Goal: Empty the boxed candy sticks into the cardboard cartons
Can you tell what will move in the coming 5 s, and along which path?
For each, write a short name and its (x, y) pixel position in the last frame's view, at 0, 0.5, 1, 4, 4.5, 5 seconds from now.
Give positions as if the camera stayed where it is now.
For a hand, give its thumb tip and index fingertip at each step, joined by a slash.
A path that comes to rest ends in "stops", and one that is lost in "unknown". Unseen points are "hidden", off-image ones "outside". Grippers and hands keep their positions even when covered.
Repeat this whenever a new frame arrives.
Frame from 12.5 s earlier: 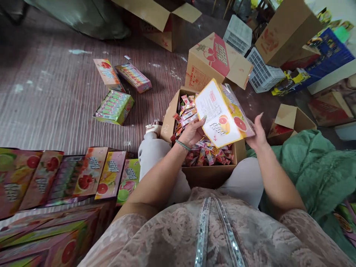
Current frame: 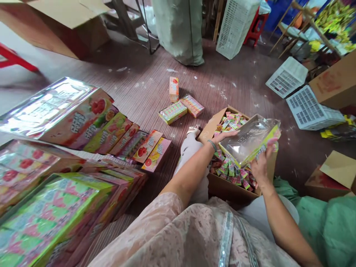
green candy box with clear plastic lid: (250, 141) (256, 143) (242, 145) hidden outside hidden
left hand: (240, 131)/(240, 131) (242, 139)/(244, 133) (234, 140)/(236, 130) unknown
right hand: (254, 153)/(258, 140) (241, 153)/(248, 149) (250, 150)/(247, 149) unknown

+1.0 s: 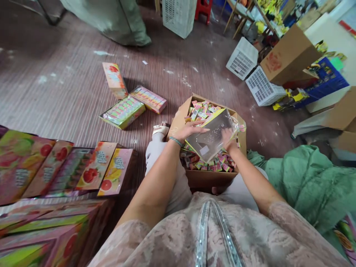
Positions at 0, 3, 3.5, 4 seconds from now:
green candy box with clear plastic lid: (214, 134) outside outside hidden
right hand: (223, 137)/(220, 136) outside outside (269, 198)/(275, 180)

